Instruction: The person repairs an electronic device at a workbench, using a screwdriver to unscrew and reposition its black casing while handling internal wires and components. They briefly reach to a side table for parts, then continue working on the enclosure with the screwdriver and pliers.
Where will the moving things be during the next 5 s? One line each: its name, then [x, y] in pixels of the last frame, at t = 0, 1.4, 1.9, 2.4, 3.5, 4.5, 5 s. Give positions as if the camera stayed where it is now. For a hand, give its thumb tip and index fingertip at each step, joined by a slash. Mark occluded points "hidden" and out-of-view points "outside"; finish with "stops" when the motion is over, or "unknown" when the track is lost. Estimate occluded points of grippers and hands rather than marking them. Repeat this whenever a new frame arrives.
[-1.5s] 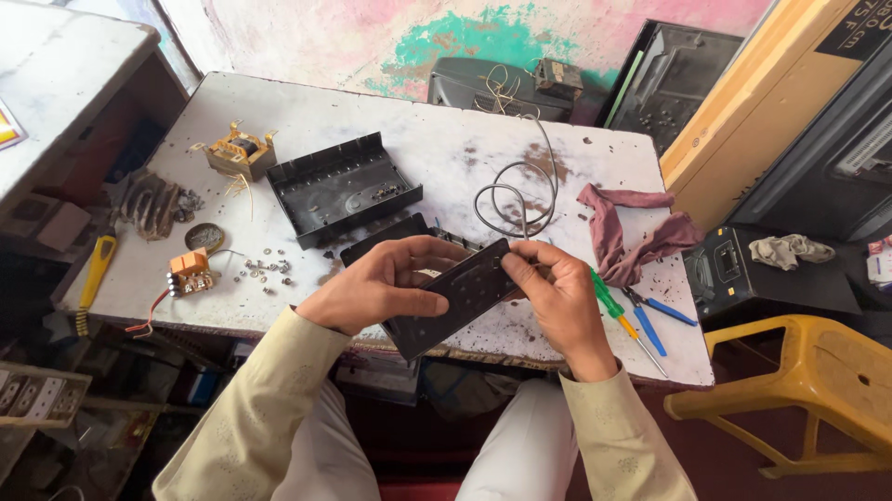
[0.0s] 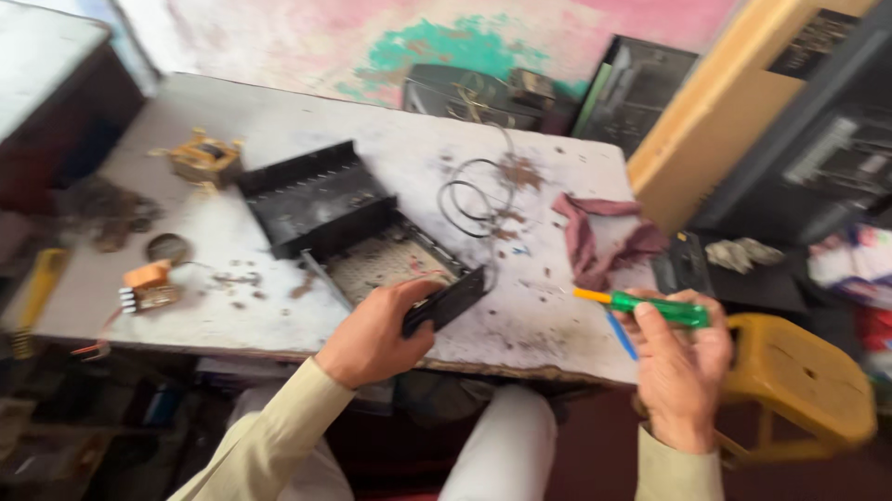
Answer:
black perforated casing base: [397, 271] [394, 266] [396, 260] [400, 261] [404, 259] [431, 300] [442, 303]
green and yellow screwdriver: [627, 302] [505, 326] [472, 314] [496, 349] [553, 354] [519, 348] [516, 346]
left hand: [425, 329]/[441, 291] [431, 340]/[439, 307] [429, 337]/[439, 312] [422, 343]/[441, 317] [422, 347]/[440, 319] [438, 392]/[448, 367] [415, 418]/[408, 405]
right hand: [645, 313]/[669, 299] [522, 336]/[546, 327] [487, 321]/[499, 305] [519, 365]/[537, 356] [581, 376]/[609, 371] [479, 351]/[482, 346] [483, 349]/[487, 347]

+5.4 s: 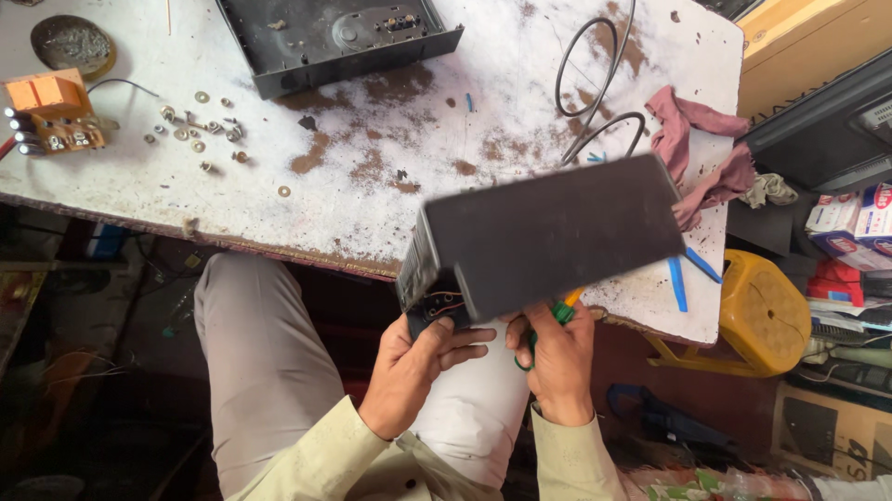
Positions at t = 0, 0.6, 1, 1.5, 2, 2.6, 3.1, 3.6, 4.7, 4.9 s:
black perforated casing base: [523, 244] [538, 319] [539, 316] [528, 297] [525, 277] [532, 276] [508, 216] [498, 196] [481, 177] [465, 170]
green and yellow screwdriver: [564, 306] [544, 329] [531, 343] [516, 360] [523, 349] [522, 346] [567, 295] [571, 292] [582, 277] [582, 259]
left hand: [441, 321]/[459, 317] [437, 331]/[443, 332] [437, 330]/[441, 328] [417, 329]/[421, 309] [414, 324]/[424, 311] [418, 323]/[427, 310] [414, 320]/[434, 307] [403, 314]/[433, 308] [422, 298]/[421, 311] [425, 287]/[397, 276]
right hand: [526, 298]/[525, 300] [517, 307]/[522, 297] [517, 319]/[525, 304] [517, 308]/[521, 302] [525, 295]/[513, 306] [525, 300]/[514, 302] [527, 285]/[530, 278] [531, 283]/[534, 281] [539, 267]/[541, 276] [539, 252]/[546, 262]

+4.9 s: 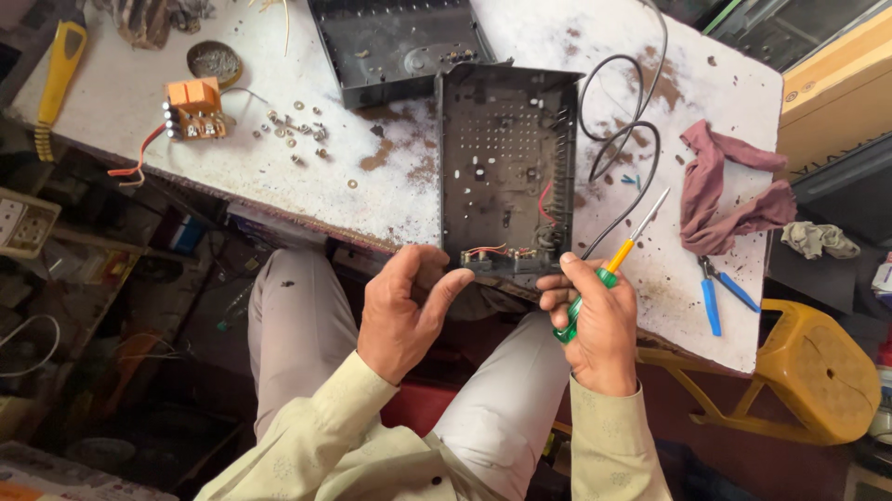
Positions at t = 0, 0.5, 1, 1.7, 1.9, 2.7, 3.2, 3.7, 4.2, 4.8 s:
black perforated casing base: [507, 173] [533, 181] [559, 213] [565, 201] [565, 205] [540, 122] [540, 122] [517, 113] [505, 108] [501, 137]
green and yellow screwdriver: [612, 267] [605, 285] [585, 278] [615, 326] [626, 316] [484, 312] [613, 301] [693, 222] [717, 278] [717, 278]
black power cable: [623, 118] [623, 118] [623, 118] [623, 118] [623, 118] [623, 118] [623, 118] [623, 118] [649, 99] [691, 128]
left hand: [463, 274]/[440, 264] [461, 290]/[458, 254] [456, 271]/[456, 246] [462, 265]/[465, 254] [461, 266]/[464, 257] [450, 286]/[473, 292] [481, 277]/[490, 262] [547, 183]/[572, 182] [551, 177]/[557, 171] [560, 180]/[574, 158]
right hand: [570, 258]/[577, 270] [564, 277]/[566, 279] [546, 268]/[551, 267] [587, 332]/[584, 324] [594, 322]/[591, 313] [464, 340]/[470, 296] [583, 317]/[585, 313] [635, 249]/[650, 227] [580, 221]/[595, 186] [587, 218]/[602, 218]

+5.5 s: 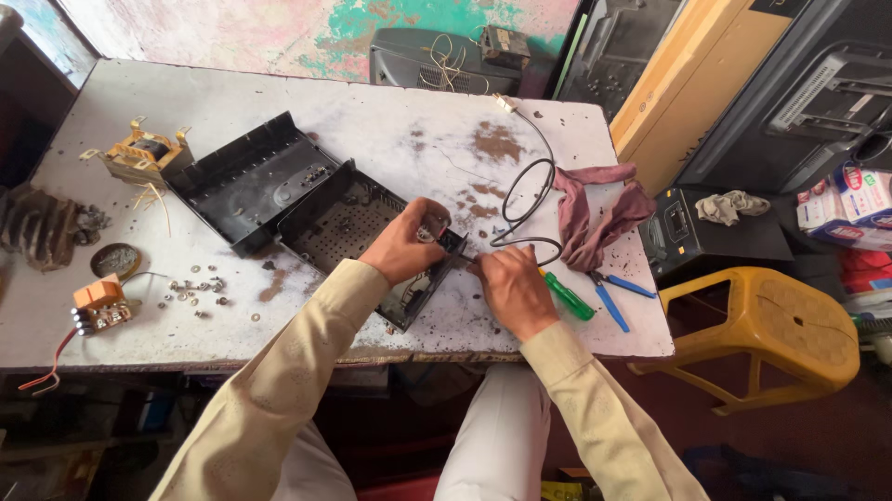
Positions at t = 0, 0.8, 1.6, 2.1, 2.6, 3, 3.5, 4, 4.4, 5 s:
black perforated casing base: [360, 237] [348, 268] stops
black power cable: [527, 209] [523, 198] [508, 181] stops
left hand: [451, 245]/[453, 210] [450, 215]/[452, 212] [433, 221]/[429, 204] [423, 207]/[421, 202] [432, 217]/[437, 205] [436, 220]/[443, 206] [432, 210]/[435, 202] [439, 219]/[441, 206] [440, 215]/[437, 210] [443, 215]/[433, 213]
right hand: [483, 266]/[482, 269] [491, 245]/[489, 254] [438, 220]/[444, 206] [451, 216]/[452, 211] [458, 212]/[460, 213] [456, 216]/[455, 219] [457, 210]/[457, 213] [452, 208]/[452, 210] [448, 210]/[449, 221] [442, 212]/[437, 213]

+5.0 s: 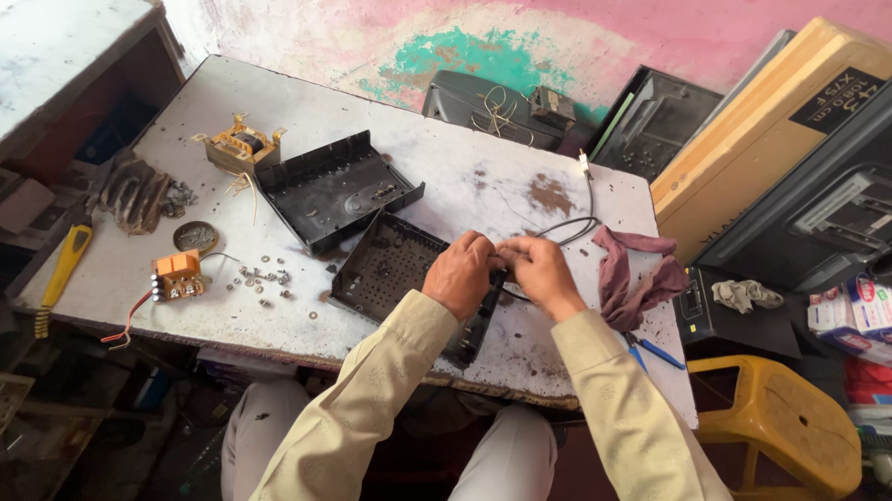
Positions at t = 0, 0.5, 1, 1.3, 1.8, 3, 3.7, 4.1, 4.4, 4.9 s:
black perforated casing base: [408, 283] [408, 283] [408, 283] [408, 283] [408, 283] [408, 283] [408, 283] [415, 301] [412, 308] [416, 309]
black power cable: [566, 228] [562, 231] [564, 230] [565, 227] [565, 230] [567, 234] [563, 236] [549, 242] [516, 218] [516, 212]
left hand: [503, 253]/[493, 249] [501, 242]/[498, 242] [487, 252]/[488, 257] [480, 246]/[479, 243] [486, 234]/[485, 236] [489, 235]/[482, 233] [481, 222]/[479, 211] [484, 195]/[486, 208] [446, 148]/[460, 169] [428, 147]/[436, 140]
right hand: [498, 249]/[492, 249] [494, 244]/[479, 245] [489, 242]/[481, 256] [488, 248]/[482, 233] [483, 257]/[494, 253] [470, 247]/[472, 240] [465, 234]/[487, 213] [448, 256]/[461, 269] [438, 255]/[440, 265] [449, 266]/[447, 269]

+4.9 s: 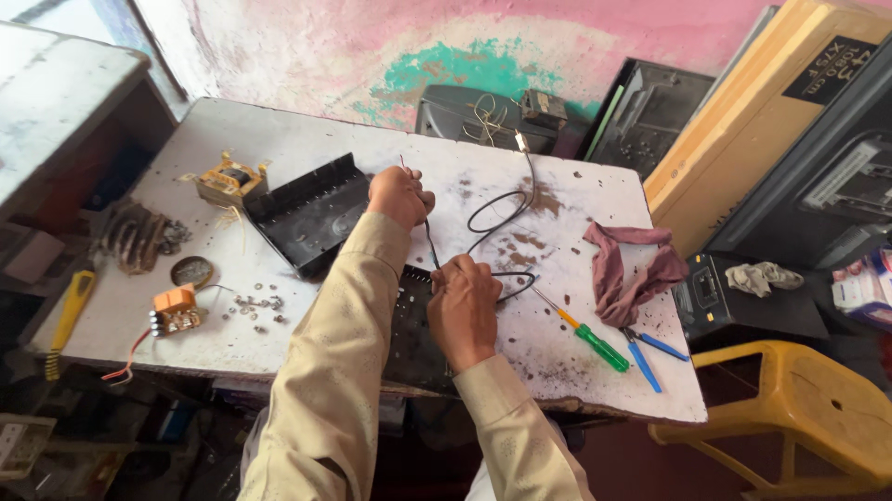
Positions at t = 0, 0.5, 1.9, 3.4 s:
black perforated casing base: [407, 323] [406, 325] [419, 312] [418, 292]
black power cable: [498, 218] [505, 229] [578, 227] [571, 202]
left hand: [404, 164]/[410, 157] [457, 175]/[430, 180] [433, 389]/[446, 263] [453, 372]/[462, 236]
right hand: [437, 278]/[436, 280] [449, 251]/[453, 250] [598, 261]/[596, 266] [617, 328]/[611, 330]

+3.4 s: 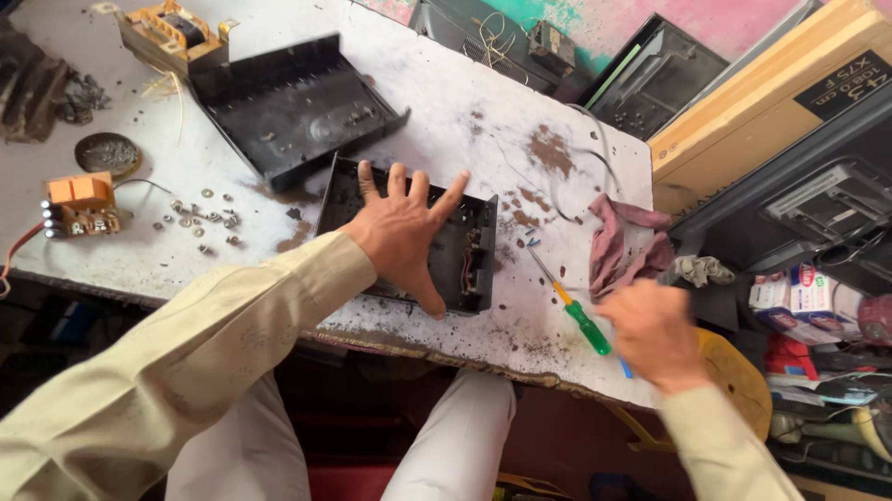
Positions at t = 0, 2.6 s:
black power cable: [592, 167] outside
left hand: [436, 333]/[472, 181] outside
right hand: [609, 311]/[602, 312] outside

